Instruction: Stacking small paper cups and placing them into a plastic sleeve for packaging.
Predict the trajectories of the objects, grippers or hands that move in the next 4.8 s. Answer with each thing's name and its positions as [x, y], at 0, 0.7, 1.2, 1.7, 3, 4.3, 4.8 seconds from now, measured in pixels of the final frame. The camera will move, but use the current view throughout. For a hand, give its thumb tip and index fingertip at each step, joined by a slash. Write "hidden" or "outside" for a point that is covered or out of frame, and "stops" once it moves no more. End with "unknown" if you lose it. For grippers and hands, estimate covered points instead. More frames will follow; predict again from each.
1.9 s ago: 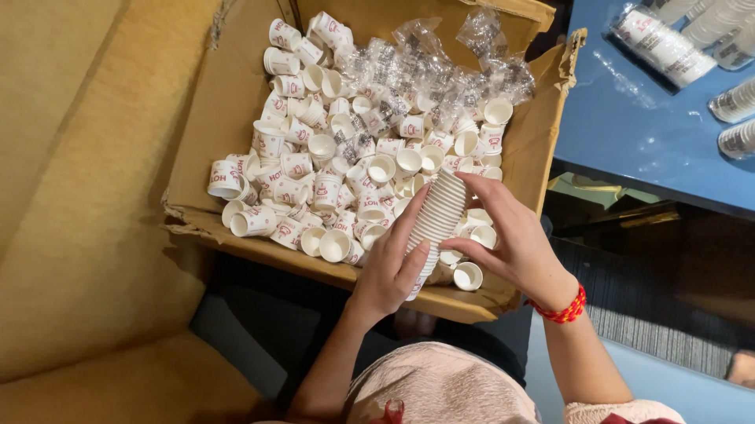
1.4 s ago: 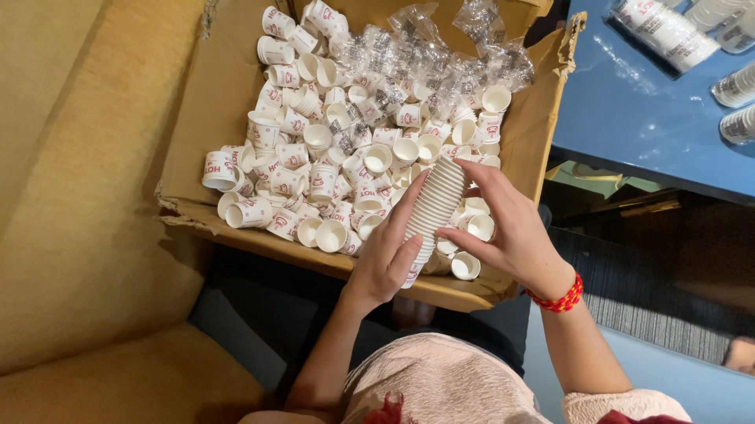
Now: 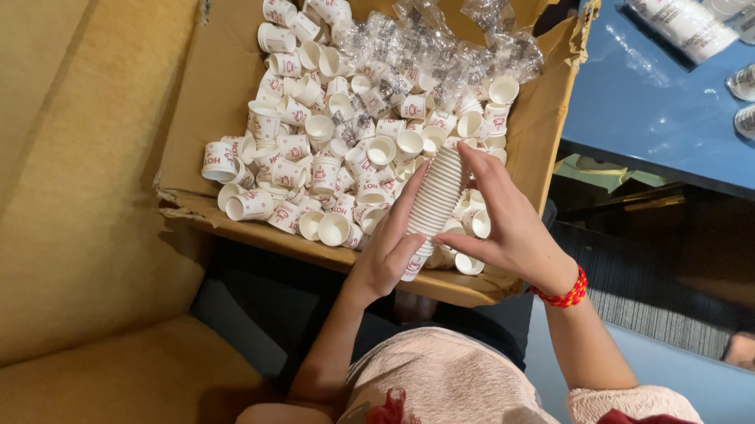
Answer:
stack of white paper cups: [432, 208] [433, 203] [392, 178] [390, 178] [574, 266] [641, 236] [617, 205]
clear printed plastic sleeve: [495, 21] [495, 21] [495, 21] [495, 21] [495, 21] [488, 5] [433, 167]
left hand: [418, 239]/[420, 165] [420, 242]/[418, 161] [398, 228]/[360, 150] [396, 231]/[355, 150] [565, 306]/[578, 227] outside [437, 205]/[459, 195]
right hand: [437, 241]/[459, 144] [432, 242]/[456, 144] [406, 241]/[421, 184] [403, 238]/[425, 177] [525, 291]/[633, 280] [570, 237]/[695, 228] [529, 237]/[654, 193]

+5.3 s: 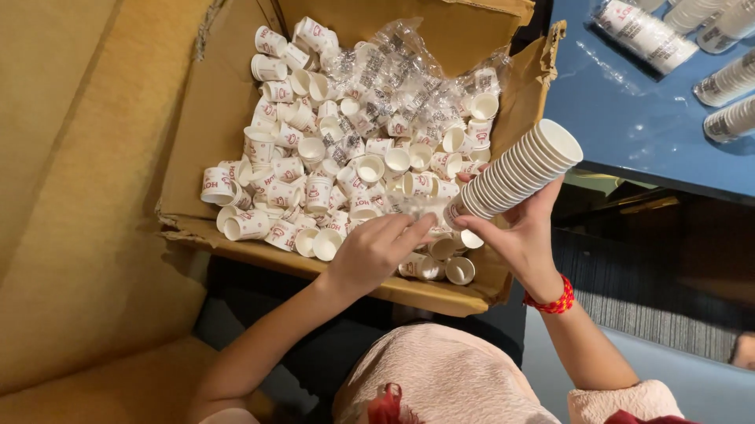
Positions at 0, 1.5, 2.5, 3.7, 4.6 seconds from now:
stack of white paper cups: [514, 174] [519, 175] [477, 162] [449, 205] [462, 233]
clear printed plastic sleeve: [422, 214] [441, 197] [364, 178] [446, 112] [373, 216]
left hand: [420, 240]/[430, 217] [435, 209]/[426, 210] [452, 153]/[446, 159] [467, 206]/[434, 159] [440, 233]/[449, 202]
right hand: [462, 220]/[524, 160] [459, 218]/[489, 158] [484, 196]/[526, 165] [450, 243]/[455, 190] [492, 246]/[469, 216]

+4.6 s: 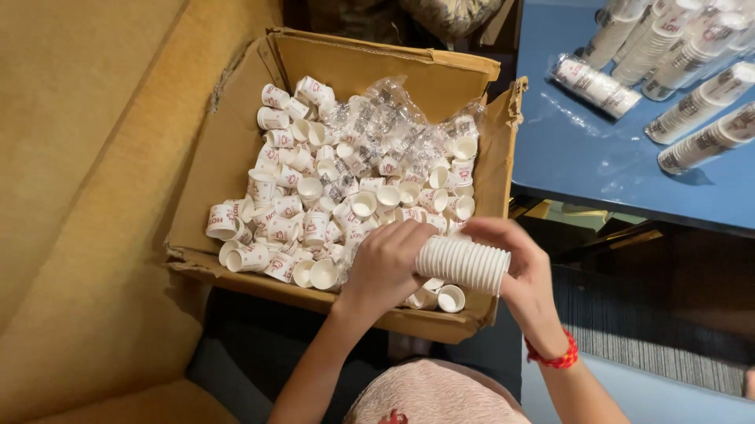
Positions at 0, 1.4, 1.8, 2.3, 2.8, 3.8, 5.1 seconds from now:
stack of white paper cups: [448, 259] [450, 254] [453, 263] [438, 265] [429, 270] [412, 336] [397, 329]
clear printed plastic sleeve: [368, 250] [442, 315] [454, 325] [410, 323] [425, 322] [407, 359] [387, 342]
left hand: [429, 261]/[435, 232] [436, 239]/[430, 234] [436, 241]/[429, 243] [413, 235]/[406, 237] [412, 254]/[407, 251] [409, 249]/[400, 250] [422, 276]/[414, 263]
right hand: [475, 270]/[454, 244] [465, 231]/[469, 191] [462, 236]/[461, 198] [473, 268]/[489, 205] [456, 270]/[459, 255] [447, 266]/[454, 264] [441, 333]/[413, 290]

